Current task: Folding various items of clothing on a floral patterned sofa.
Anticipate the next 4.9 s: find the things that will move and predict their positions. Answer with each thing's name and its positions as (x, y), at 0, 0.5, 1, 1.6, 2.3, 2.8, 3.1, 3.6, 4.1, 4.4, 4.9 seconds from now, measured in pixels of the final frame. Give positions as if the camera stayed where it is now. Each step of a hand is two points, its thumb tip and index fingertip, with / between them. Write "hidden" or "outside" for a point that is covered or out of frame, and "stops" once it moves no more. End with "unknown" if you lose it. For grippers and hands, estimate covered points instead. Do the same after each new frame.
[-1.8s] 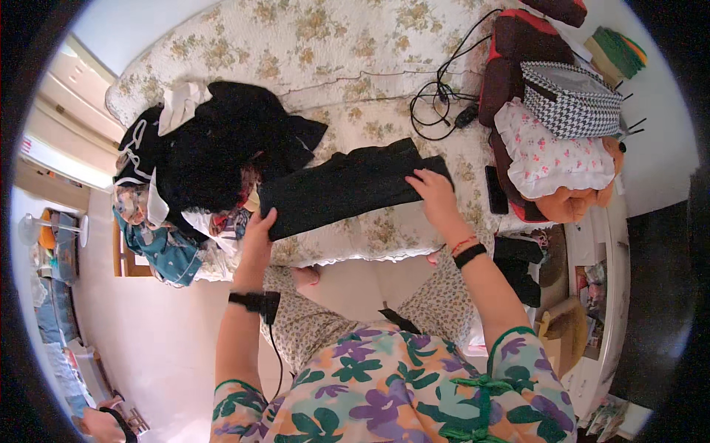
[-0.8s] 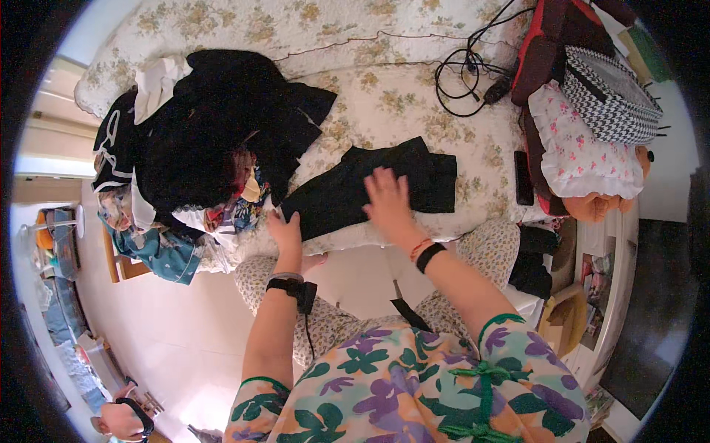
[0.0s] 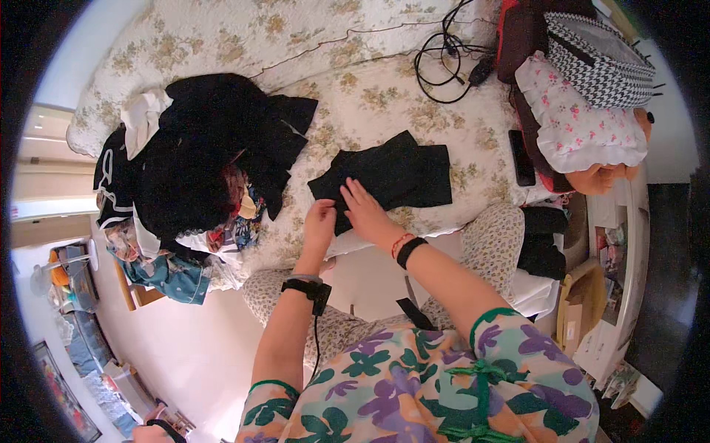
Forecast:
black folded leggings: (384, 177) (392, 173) (415, 170) (391, 247) (625, 359) (551, 318) (538, 333) (523, 420) stops
black lace camisole: (186, 186) (186, 186) (186, 186) (186, 186) (186, 186) (186, 186) (186, 186) (186, 186) (181, 197) (213, 214) (341, 285)
left hand: (334, 211)/(331, 203) (365, 185)/(349, 177) (387, 197)/(380, 192) (380, 274)/(382, 230) (389, 229)/(382, 203) (301, 247)/(297, 229) (325, 250)/(315, 232) (277, 238)/(270, 226) (165, 221)/(157, 214) (198, 198)/(193, 189) (289, 249)/(302, 225)
right hand: (350, 211)/(344, 186) (351, 220)/(365, 187) (409, 181)/(398, 186) (432, 191)/(412, 185) (591, 283)/(593, 271) (511, 287)/(526, 286) (518, 301)/(519, 293) (559, 246)/(564, 234) (498, 225)/(490, 217) (394, 235)/(388, 207) (371, 213)/(367, 168)

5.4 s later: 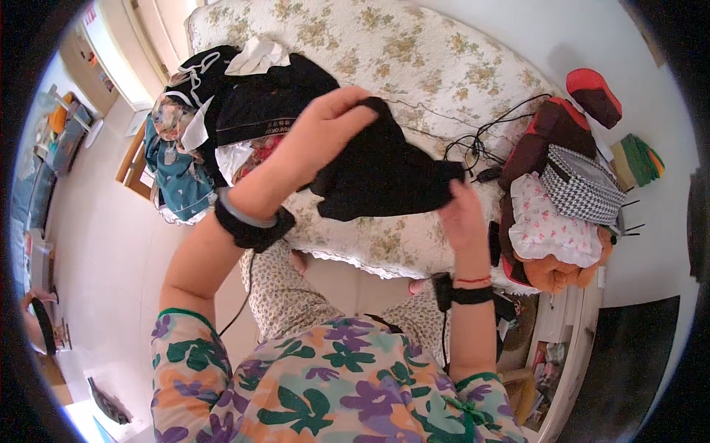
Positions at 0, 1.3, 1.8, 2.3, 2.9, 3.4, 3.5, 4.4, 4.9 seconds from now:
black lace camisole: (383, 172) (368, 192) (379, 218) (391, 227) (392, 236) (386, 231) (388, 231) (411, 207) (429, 217)
left hand: (375, 115)/(382, 104) (359, 262)/(363, 245) (325, 188)/(332, 176) (298, 174)/(306, 164) (342, 200)/(362, 190) (377, 198)/(397, 195) (380, 200)/(393, 194) (319, 145)/(327, 151) (362, 184)/(362, 159)
right hand: (453, 184)/(447, 173) (367, 259)/(365, 249) (410, 238)/(414, 226) (453, 231)/(445, 228) (395, 248)/(389, 235) (398, 231)/(393, 223) (401, 231)/(396, 223) (489, 198)/(488, 191) (469, 186)/(468, 170)

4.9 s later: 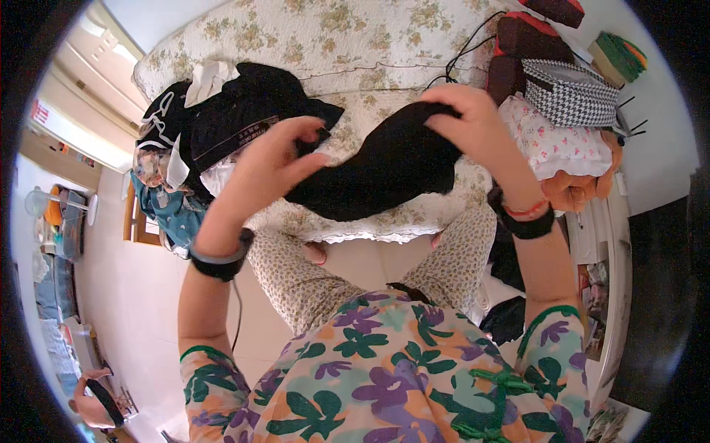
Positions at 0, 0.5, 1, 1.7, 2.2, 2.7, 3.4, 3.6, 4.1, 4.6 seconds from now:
black lace camisole: (388, 164) (387, 153) (348, 132) (369, 156) (349, 165) (358, 158) (354, 155) (356, 155) (367, 164) (361, 95)
left hand: (320, 156)/(314, 133) (341, 88)/(339, 78) (192, 87)/(204, 74) (232, 151)/(229, 137) (178, 156)/(181, 144) (196, 158)/(204, 147) (174, 151)/(180, 143) (180, 159)/(184, 151) (216, 146)/(215, 139) (191, 122)/(188, 112)
right hand: (429, 120)/(423, 104) (428, 117)/(423, 97) (466, 133)/(468, 122) (465, 114)/(459, 112) (486, 145)/(481, 122) (478, 118)/(472, 108) (494, 126)/(491, 121) (505, 127)/(499, 122) (496, 111)/(496, 103) (550, 114)/(552, 98)

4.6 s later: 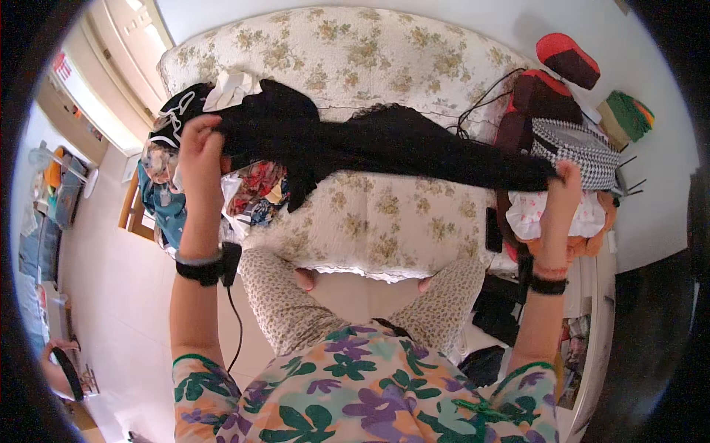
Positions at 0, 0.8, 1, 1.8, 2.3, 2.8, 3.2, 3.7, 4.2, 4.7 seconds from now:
black lace camisole: (383, 144) (371, 224) (372, 220) (377, 220) (373, 235) (384, 174) (377, 216) (380, 214) (373, 217) (398, 213)
left hand: (213, 134)/(212, 123) (298, 266)/(302, 263) (312, 242)/(312, 235) (318, 208)/(315, 210) (269, 199)/(274, 200) (264, 156)/(264, 157) (288, 222)/(289, 222) (315, 191)/(312, 190) (308, 217)/(296, 215) (365, 212)/(359, 207)
right hand: (553, 180)/(557, 164) (433, 267)/(431, 259) (428, 242)/(434, 231) (433, 228)/(432, 232) (471, 228)/(465, 227) (492, 181)/(488, 179) (457, 228)/(456, 231) (456, 213)/(452, 215) (398, 230)/(411, 211) (381, 232)/(387, 218)

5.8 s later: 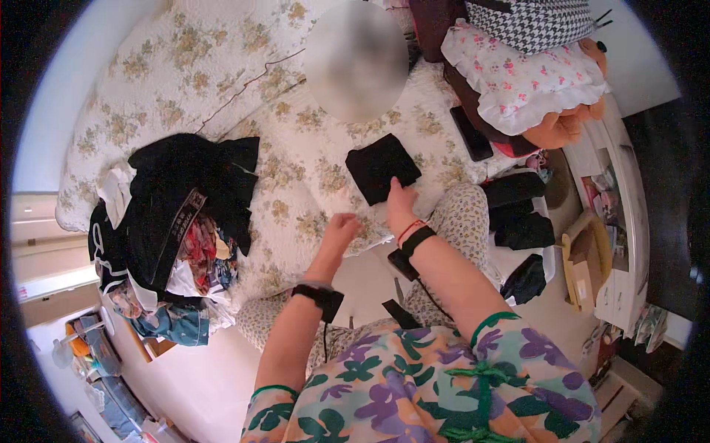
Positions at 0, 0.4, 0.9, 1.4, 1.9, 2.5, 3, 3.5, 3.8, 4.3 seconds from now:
black lace camisole: (383, 168) (383, 160) (569, 230) (524, 245) hidden hidden hidden hidden hidden hidden
black tights with lettered waistband: (164, 210) (164, 210) (164, 210) (164, 210) (164, 210) (167, 214) (308, 240) (508, 279) (443, 250) (356, 291)
left hand: (359, 217)/(360, 212) (307, 246)/(301, 235) (300, 236)/(297, 230) (309, 235)/(303, 226) (286, 227)/(287, 225) (186, 256)/(187, 255) (378, 302)/(364, 278) (396, 293)/(395, 267) (378, 298)/(377, 278) (333, 346)/(299, 329)
right hand: (395, 177)/(395, 187) (393, 162)/(398, 162) (567, 244)/(570, 240) (519, 259)/(527, 248) (537, 219)/(541, 208) (463, 193)/(457, 180) (407, 241)/(409, 219) (537, 335)/(524, 276) (545, 237)/(501, 199) (359, 311)/(335, 285)

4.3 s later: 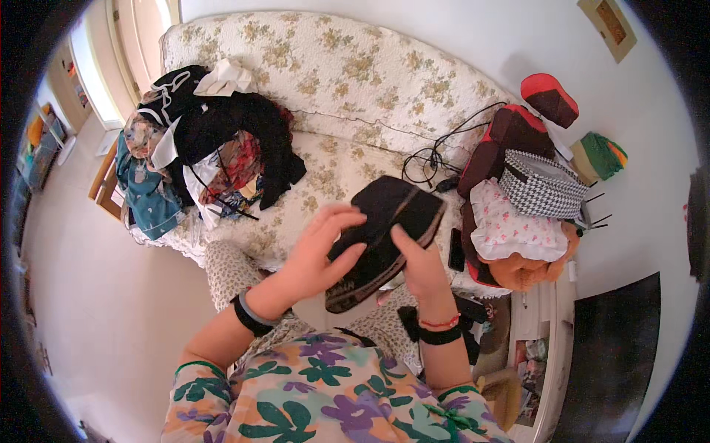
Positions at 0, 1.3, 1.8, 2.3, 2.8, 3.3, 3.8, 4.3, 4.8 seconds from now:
black tights with lettered waistband: (383, 238) (343, 233) (354, 241) (340, 216) (354, 157) (337, 168) (349, 174) (357, 185) (346, 170)
left hand: (362, 249)/(363, 216) (354, 170)/(355, 168) (347, 224)/(333, 178) (254, 142)/(263, 133) outside (278, 16)/(289, 3) (247, 55)/(252, 46) (262, 112)/(259, 102) (256, 65)/(262, 54)
right hand: (402, 227)/(389, 215) (382, 232)/(376, 217) (400, 199)/(390, 201) (467, 200)/(467, 192) (547, 120)/(542, 104) (483, 144)/(481, 142) (503, 131)/(504, 127) (505, 135)/(490, 132) (497, 146)/(508, 141)

